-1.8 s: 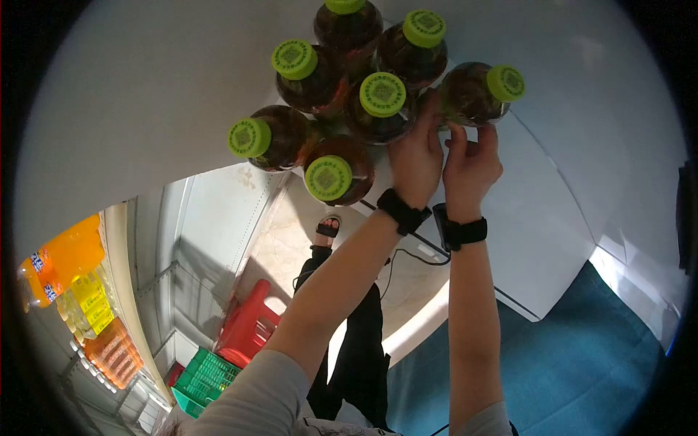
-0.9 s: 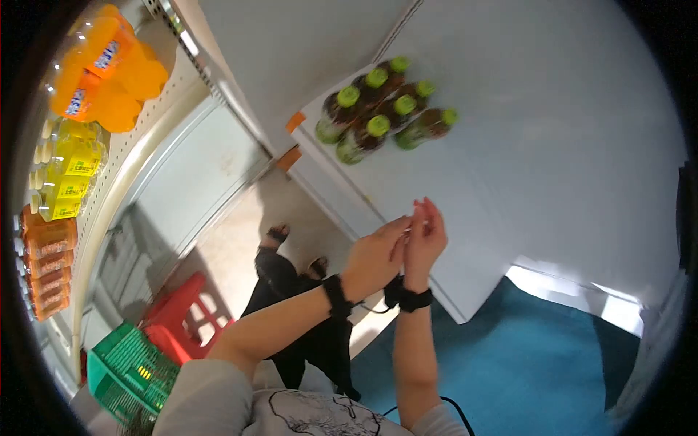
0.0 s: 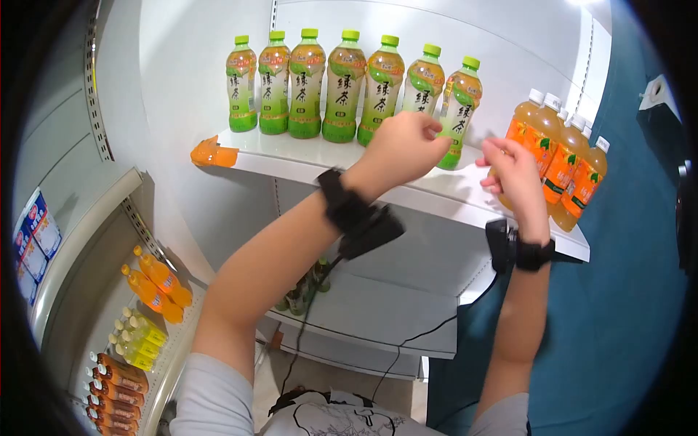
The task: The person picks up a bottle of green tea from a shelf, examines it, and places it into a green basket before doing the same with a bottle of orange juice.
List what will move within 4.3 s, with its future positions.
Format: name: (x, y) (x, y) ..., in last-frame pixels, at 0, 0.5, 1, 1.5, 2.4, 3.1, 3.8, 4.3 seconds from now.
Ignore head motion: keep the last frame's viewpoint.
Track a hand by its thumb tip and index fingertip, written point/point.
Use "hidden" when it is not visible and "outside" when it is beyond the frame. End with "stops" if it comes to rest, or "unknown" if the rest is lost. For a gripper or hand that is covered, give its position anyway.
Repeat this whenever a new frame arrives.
green tea bottle: (459, 112) (460, 111) (465, 108) (476, 65) (285, 297) (300, 325) (320, 294) (320, 285)
left hand: (445, 140)/(434, 132) (455, 125)/(438, 119) (460, 117)/(444, 115) (466, 91)/(441, 76) (281, 323)/(268, 294) (295, 344)/(289, 326) (315, 307)/(312, 296) (313, 298)/(311, 288)
right hand: (486, 145)/(486, 143) (458, 116)/(460, 122) (466, 112)/(465, 113) (479, 88)/(483, 73) (301, 322)/(303, 302) (308, 343)/(309, 332) (323, 308)/(326, 304) (322, 299)/(326, 292)

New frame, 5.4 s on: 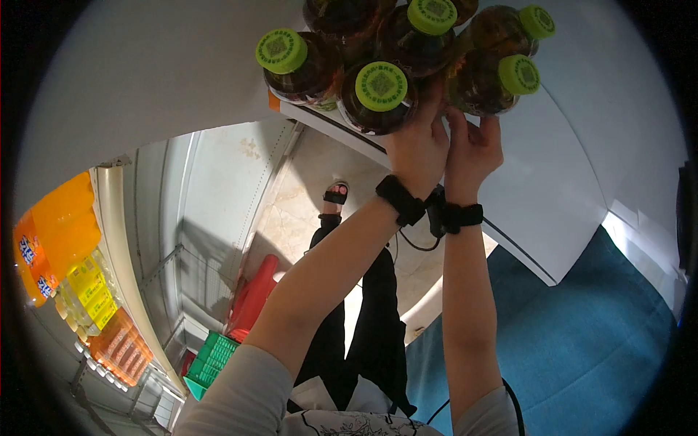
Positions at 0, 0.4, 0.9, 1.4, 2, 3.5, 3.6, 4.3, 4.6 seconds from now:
green tea bottle: hidden hidden hidden hidden hidden hidden hidden (429, 424) (432, 258)
left hand: (433, 108)/(440, 80) (433, 123)/(433, 89) (430, 305)/(433, 282) unknown
right hand: (455, 112)/(472, 101) (444, 118)/(484, 99) (490, 265)/(528, 227) unknown

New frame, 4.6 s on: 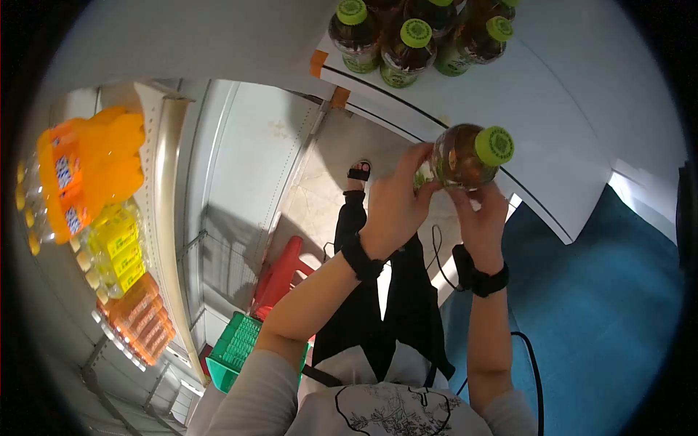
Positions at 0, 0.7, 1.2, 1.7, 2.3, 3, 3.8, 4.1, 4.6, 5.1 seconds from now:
green tea bottle: (460, 157) (461, 87) (459, 82) (457, 81) (450, 82) stops
left hand: (434, 183)/(428, 145) (433, 107)/(429, 75) (429, 104)/(423, 80) (431, 97)/(423, 76) (436, 176)/(422, 149) unknown
right hand: (451, 191)/(461, 174) (462, 113)/(467, 96) (459, 105)/(465, 89) (451, 102)/(459, 91) (477, 145)/(489, 127) unknown

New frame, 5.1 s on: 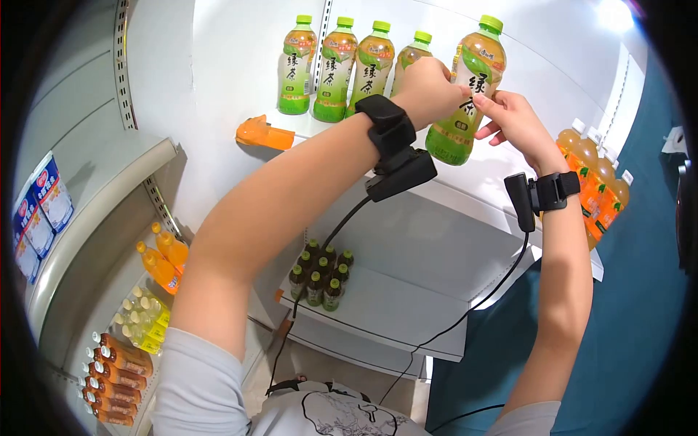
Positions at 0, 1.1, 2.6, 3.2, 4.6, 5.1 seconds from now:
green tea bottle: (469, 90) (362, 277) (366, 281) (363, 267) (360, 273) (360, 273)
left hand: (465, 94)/(446, 86) (351, 294)/(341, 276) (361, 292)/(358, 281) (357, 279)/(353, 270) (360, 315)/(360, 315) (342, 290)/(343, 289)
right hand: (474, 96)/(476, 111) (368, 299)/(372, 287) (367, 294)/(370, 291) (361, 281)/(364, 278) (374, 306)/(383, 300) (353, 272)/(357, 257)

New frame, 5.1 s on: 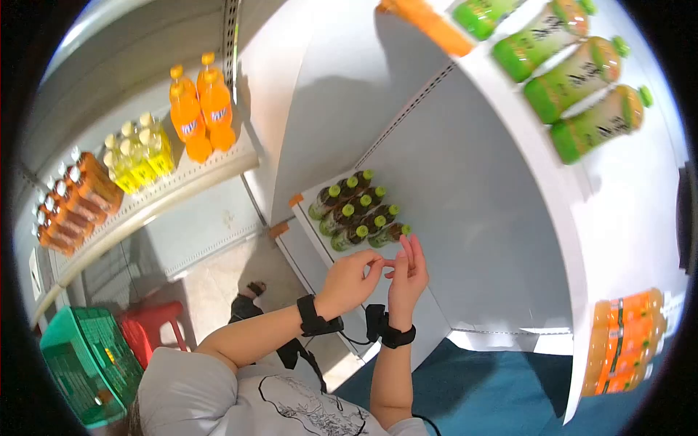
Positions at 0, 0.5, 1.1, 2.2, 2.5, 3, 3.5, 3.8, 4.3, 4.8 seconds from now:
green tea bottle: (600, 123) (600, 123) (600, 123) (621, 132) (662, 151) (626, 236) (419, 290) (401, 290) (378, 275) (372, 271)
left hand: (380, 263)/(381, 262) (532, 287)/(529, 277) (614, 117)/(600, 106) (627, 135)/(612, 119) unknown
right hand: (405, 251)/(419, 235) (549, 306)/(561, 277) (646, 187)/(637, 187) (637, 132)/(623, 136) unknown

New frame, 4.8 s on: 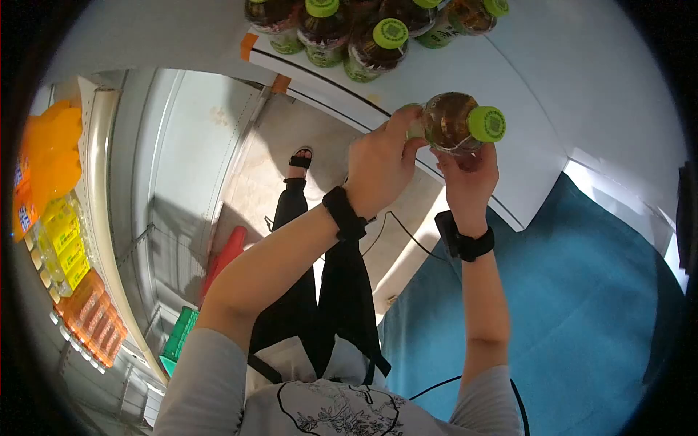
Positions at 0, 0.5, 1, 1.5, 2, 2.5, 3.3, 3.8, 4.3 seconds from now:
green tea bottle: (453, 123) (453, 64) (457, 48) (457, 49) (448, 56) stops
left hand: (419, 142)/(414, 111) (423, 83)/(420, 54) (423, 66)/(420, 40) (423, 72)/(420, 44) (413, 220)/(430, 198) unknown
right hand: (438, 150)/(462, 135) (442, 87)/(463, 77) (441, 73)/(464, 66) (441, 76)/(465, 67) (474, 182)/(482, 164) unknown

